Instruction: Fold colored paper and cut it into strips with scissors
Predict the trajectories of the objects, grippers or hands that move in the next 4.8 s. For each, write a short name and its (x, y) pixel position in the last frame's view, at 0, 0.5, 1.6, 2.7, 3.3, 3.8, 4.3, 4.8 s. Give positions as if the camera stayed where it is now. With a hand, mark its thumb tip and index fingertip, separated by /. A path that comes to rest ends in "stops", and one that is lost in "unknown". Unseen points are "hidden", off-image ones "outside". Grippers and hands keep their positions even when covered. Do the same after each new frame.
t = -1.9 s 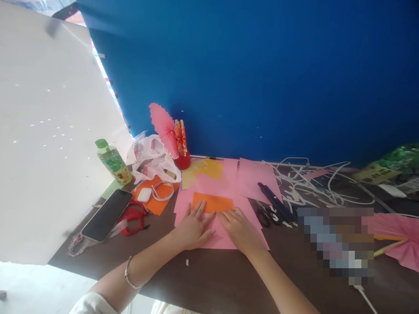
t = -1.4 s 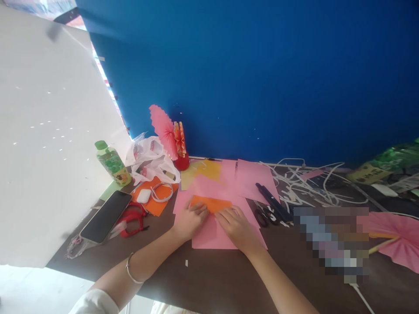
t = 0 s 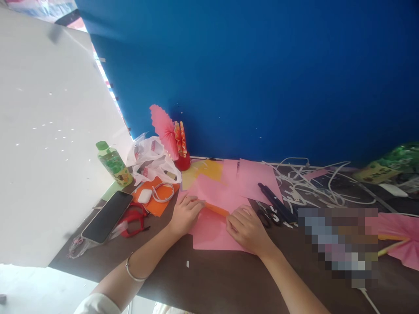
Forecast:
folded orange paper sheet: (215, 209) (216, 212) (227, 200) (223, 207) (217, 212) (216, 215) (216, 213) (211, 191)
left hand: (199, 207)/(206, 205) (205, 213)/(211, 212) (199, 209)/(201, 201) (198, 210)/(203, 211) (207, 215)/(212, 212) (210, 217)/(215, 216) (201, 209)/(206, 208) (196, 201)/(200, 199)
right hand: (229, 219)/(232, 227) (226, 218)/(220, 213) (248, 209)/(240, 207) (249, 209)/(240, 207) (229, 216)/(222, 211) (223, 221)/(219, 222) (229, 220)/(231, 230) (238, 211)/(234, 209)

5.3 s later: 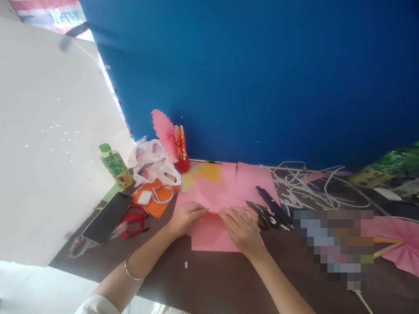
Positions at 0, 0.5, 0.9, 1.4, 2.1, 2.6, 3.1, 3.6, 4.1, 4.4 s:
folded orange paper sheet: (213, 212) (214, 213) (215, 212) (215, 213) (215, 214) (215, 215) (214, 215) (214, 210) (215, 203) (214, 214)
left hand: (202, 213)/(209, 210) (205, 217)/(210, 214) (205, 216)/(211, 216) (205, 217)/(210, 216) (206, 219)/(210, 219) (208, 221)/(210, 221) (202, 215)/(207, 216) (197, 206)/(201, 207) (196, 207)/(202, 208) (205, 216)/(211, 217)
right hand: (227, 217)/(219, 214) (225, 219)/(218, 219) (224, 220)/(217, 220) (220, 219)/(218, 221) (222, 222)/(214, 222) (220, 224)/(218, 230) (223, 223)/(224, 232) (228, 220)/(228, 227) (228, 216)/(226, 210) (224, 220)/(216, 217)

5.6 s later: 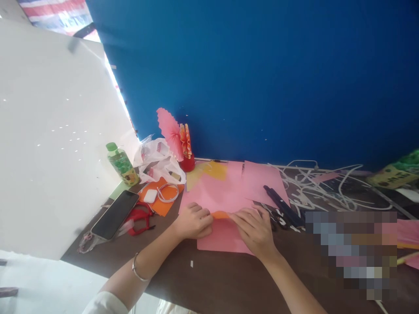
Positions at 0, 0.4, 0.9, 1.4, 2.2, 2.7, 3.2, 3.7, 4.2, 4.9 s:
folded orange paper sheet: (221, 215) (229, 205) (220, 212) (234, 208) (219, 219) (220, 218) (221, 218) (219, 217) (219, 211) (217, 210)
left hand: (207, 220)/(206, 221) (203, 210)/(205, 206) (206, 210)/(209, 209) (194, 202)/(198, 199) (209, 211)/(212, 209) (209, 211)/(212, 209) (209, 211)/(210, 208) (208, 211)/(210, 208) (207, 213)/(211, 210) (211, 218)/(216, 214)
right hand: (239, 217)/(229, 216) (246, 211)/(240, 209) (239, 215)/(231, 214) (248, 213)/(240, 211) (232, 216)/(227, 216) (232, 216)/(228, 216) (233, 217)/(230, 216) (236, 219)/(227, 217) (239, 220)/(226, 217) (236, 221)/(223, 218)

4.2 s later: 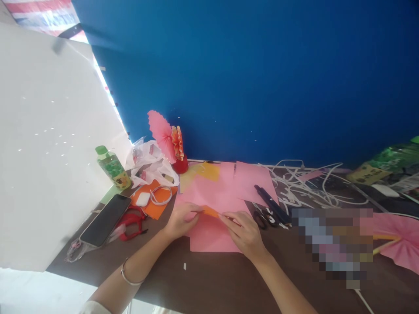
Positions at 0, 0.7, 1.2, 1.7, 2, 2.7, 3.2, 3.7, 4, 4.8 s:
folded orange paper sheet: (211, 212) (209, 211) (209, 210) (211, 210) (210, 210) (209, 206) (211, 200) (210, 202) (215, 204) (212, 218)
left hand: (199, 214)/(203, 212) (204, 219)/(208, 215) (200, 217)/(209, 215) (202, 219)/(209, 215) (203, 217)/(207, 217) (194, 211)/(199, 211) (189, 198)/(193, 198) (198, 208)/(197, 198) (196, 206)/(197, 198) (201, 215)/(195, 221)
right hand: (230, 220)/(218, 217) (227, 221)/(215, 219) (222, 221)/(216, 210) (220, 221)/(215, 219) (222, 224)/(212, 220) (228, 218)/(220, 217) (234, 217)/(225, 213) (233, 209)/(233, 200) (235, 207)/(239, 203) (237, 206)/(235, 203)

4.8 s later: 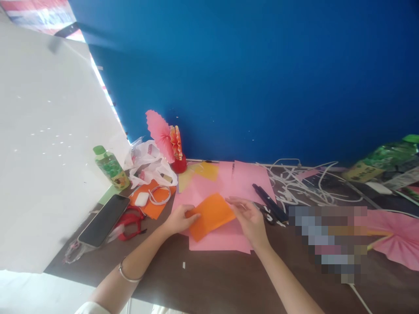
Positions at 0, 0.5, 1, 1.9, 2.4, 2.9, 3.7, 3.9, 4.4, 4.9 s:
folded orange paper sheet: (210, 216) (194, 198) (191, 191) (182, 185) (183, 186) (185, 188) (199, 197) (202, 199) (204, 201) (208, 206)
black-handled scissors: (264, 212) (258, 208) (259, 204) (215, 217) (211, 217) (207, 216) (224, 203) (221, 204) (217, 206) (220, 206)
left hand: (199, 213)/(194, 220) (190, 199)/(191, 199) (189, 199)/(189, 194) (182, 194)/(180, 195) (183, 194)/(180, 196) (186, 195)/(183, 196) unknown
right hand: (235, 204)/(233, 201) (258, 213)/(261, 213) (268, 212)/(267, 211) (213, 223)/(223, 231) (215, 220)/(218, 232) (213, 220)/(214, 231) (217, 209)/(221, 213) (213, 214)/(217, 212) (215, 216)/(218, 219) (218, 214)/(219, 214)

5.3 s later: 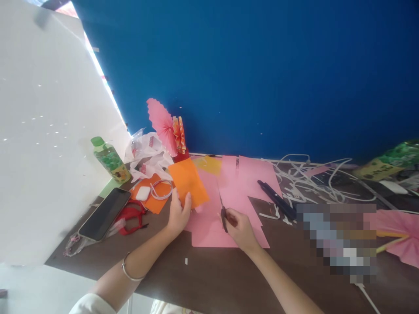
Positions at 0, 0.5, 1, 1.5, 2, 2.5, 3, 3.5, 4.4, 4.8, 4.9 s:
folded orange paper sheet: (189, 183) (183, 182) (188, 183) (188, 183) (189, 183) (188, 182) (216, 206) (221, 209) (199, 179) (202, 168) (202, 164)
black-handled scissors: (223, 211) (217, 216) (219, 216) (218, 216) (219, 216) (220, 216) (251, 201) (251, 199) (238, 200) (229, 192) (230, 193)
left hand: (190, 193)/(186, 189) (186, 190)/(182, 191) (188, 192)/(185, 192) (188, 192)/(185, 193) (189, 194)/(186, 192) (188, 193)/(184, 192) (208, 215)/(209, 203) (209, 218)/(212, 208) (198, 188)/(196, 183) unknown
right hand: (218, 212)/(228, 224) (216, 222)/(228, 231) (217, 219)/(222, 230) (219, 218)/(220, 231) (219, 219)/(220, 231) (220, 219)/(222, 231) (231, 204)/(233, 204) (232, 203)/(237, 203) (230, 204)/(235, 213) (225, 193)/(233, 204) (227, 194)/(238, 204)

